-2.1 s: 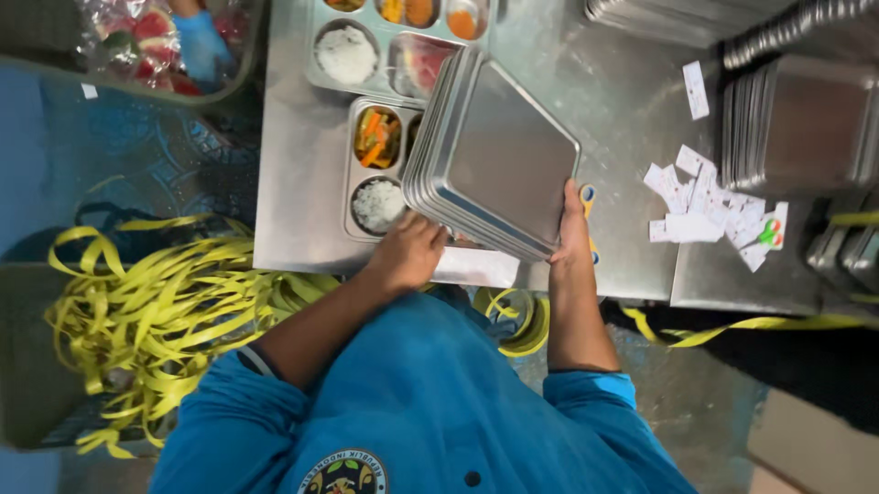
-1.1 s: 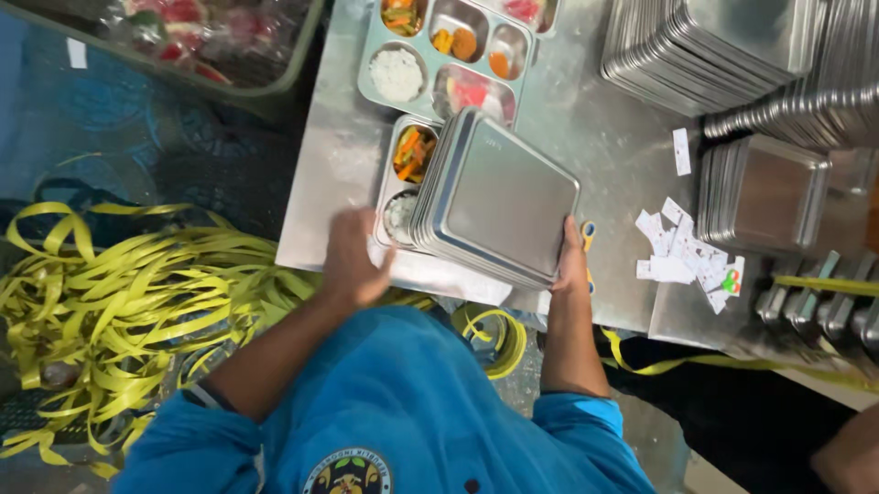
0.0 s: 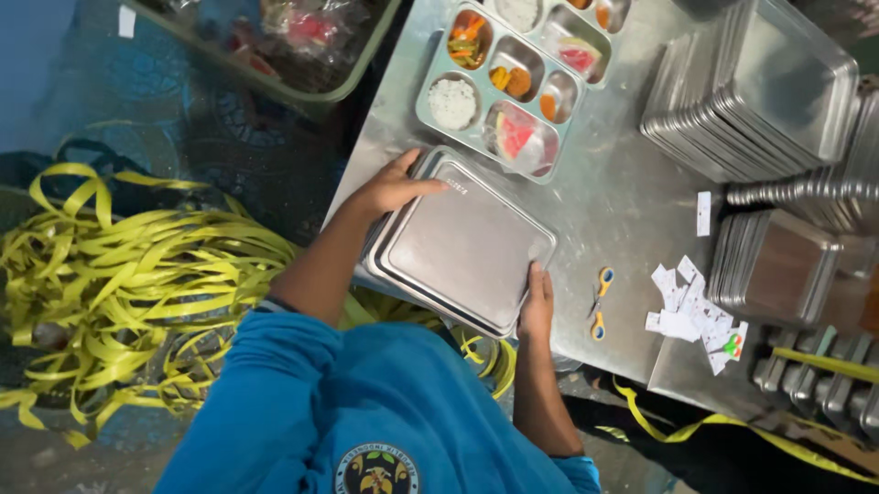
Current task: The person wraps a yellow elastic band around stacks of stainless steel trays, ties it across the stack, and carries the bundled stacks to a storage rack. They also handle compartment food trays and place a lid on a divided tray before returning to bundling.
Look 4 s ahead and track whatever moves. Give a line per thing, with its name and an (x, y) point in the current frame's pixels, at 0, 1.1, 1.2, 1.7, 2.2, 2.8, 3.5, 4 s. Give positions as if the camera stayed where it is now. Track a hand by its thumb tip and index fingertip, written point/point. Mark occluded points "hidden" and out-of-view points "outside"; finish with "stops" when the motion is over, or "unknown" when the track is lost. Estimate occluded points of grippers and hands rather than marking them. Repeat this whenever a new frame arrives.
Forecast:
stack of steel tray lids: (464, 243) (559, 291) (588, 308) (652, 260) (499, 245) (479, 260) (593, 291) (620, 225)
compartment food tray with rice and watermelon: (499, 92) (499, 92) (499, 92) (518, 102) (424, 183) hidden hidden hidden
compartment food tray with rice and watermelon: (560, 27) (560, 27) (560, 27) (560, 27) (560, 27) (560, 27) (560, 27) (587, 104)
left hand: (448, 187)/(433, 152) (524, 348)/(520, 279) (522, 227)/(498, 180) (442, 74)/(429, 88) (408, 212)/(398, 219) (419, 250)/(391, 219) (470, 100)/(436, 90) (486, 72)/(468, 84)
right hand: (538, 259)/(524, 255) (557, 278)/(527, 269) (566, 286)/(535, 274) (627, 284)/(593, 262) (583, 256)/(562, 252) (554, 280)/(536, 287) (577, 286)/(546, 274) (645, 264)/(615, 246)

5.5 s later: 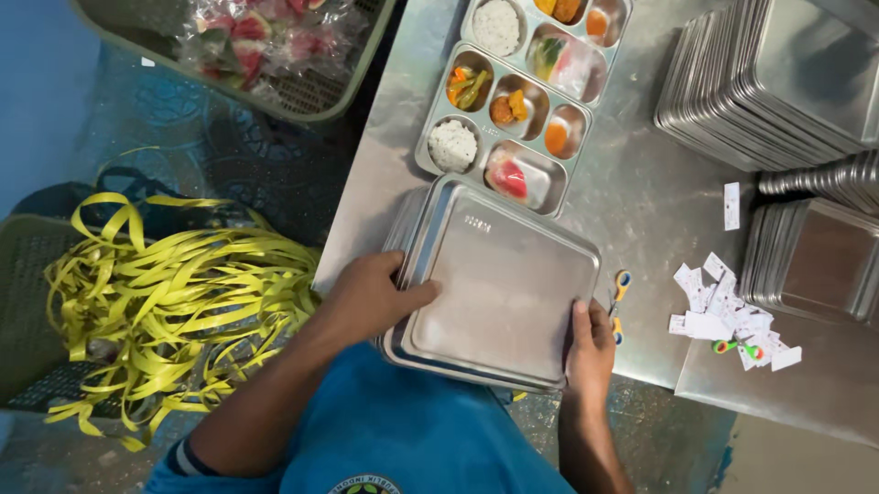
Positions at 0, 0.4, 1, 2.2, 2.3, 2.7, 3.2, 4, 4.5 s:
stack of steel tray lids: (500, 285) (609, 340) (680, 397) (512, 294) (509, 293) (511, 297) (511, 296) (837, 395) (838, 361)
compartment food tray with rice and watermelon: (503, 132) (503, 132) (544, 124) hidden hidden hidden hidden hidden hidden
compartment food tray with rice and wrapped fruit: (547, 36) (547, 36) (547, 36) (547, 36) (547, 36) (547, 36) (547, 36) (530, 82) (623, 87)
left hand: (431, 287)/(397, 282) (466, 125)/(443, 119) (489, 72)/(481, 79) (421, 309)/(395, 263) (421, 308)/(393, 271) (421, 318)/(387, 307) (419, 309)/(392, 295) (483, 66)/(462, 75) (529, 27)/(529, 45)
right hand: (583, 307)/(574, 296) (598, 319)/(564, 305) (614, 361)/(594, 334) (610, 328)/(621, 303) (609, 325)/(618, 300) (608, 327)/(613, 299) (614, 333)/(620, 306) (745, 346)/(709, 315) (785, 346)/(737, 316)

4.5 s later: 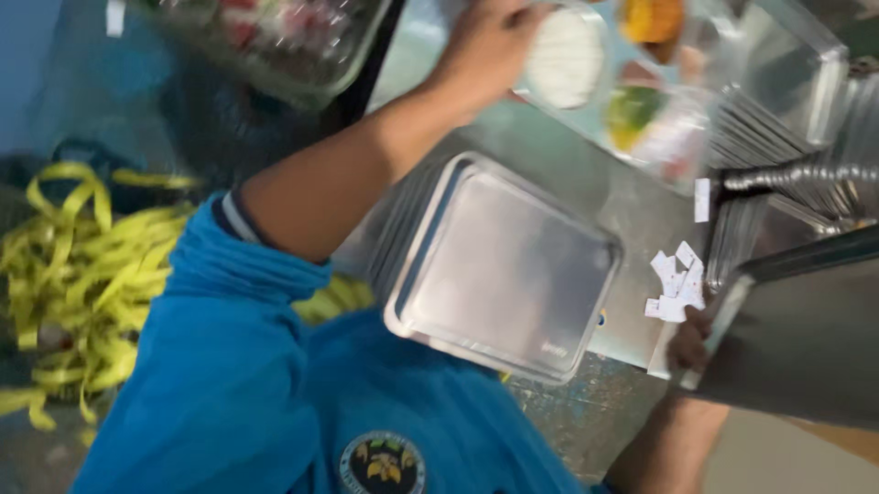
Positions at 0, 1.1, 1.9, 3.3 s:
stack of steel tray lids: (797, 329) (566, 258) (491, 229) (444, 134)
stack of lidded steel trays: (501, 268) (501, 268) (487, 252) (430, 223)
left hand: (544, 12)/(541, 30) (465, 282)/(425, 269) (402, 258)/(415, 204) unknown
right hand: (749, 321)/(709, 294) (668, 290)/(673, 277) (556, 320)/(539, 295) (507, 329)/(499, 319)

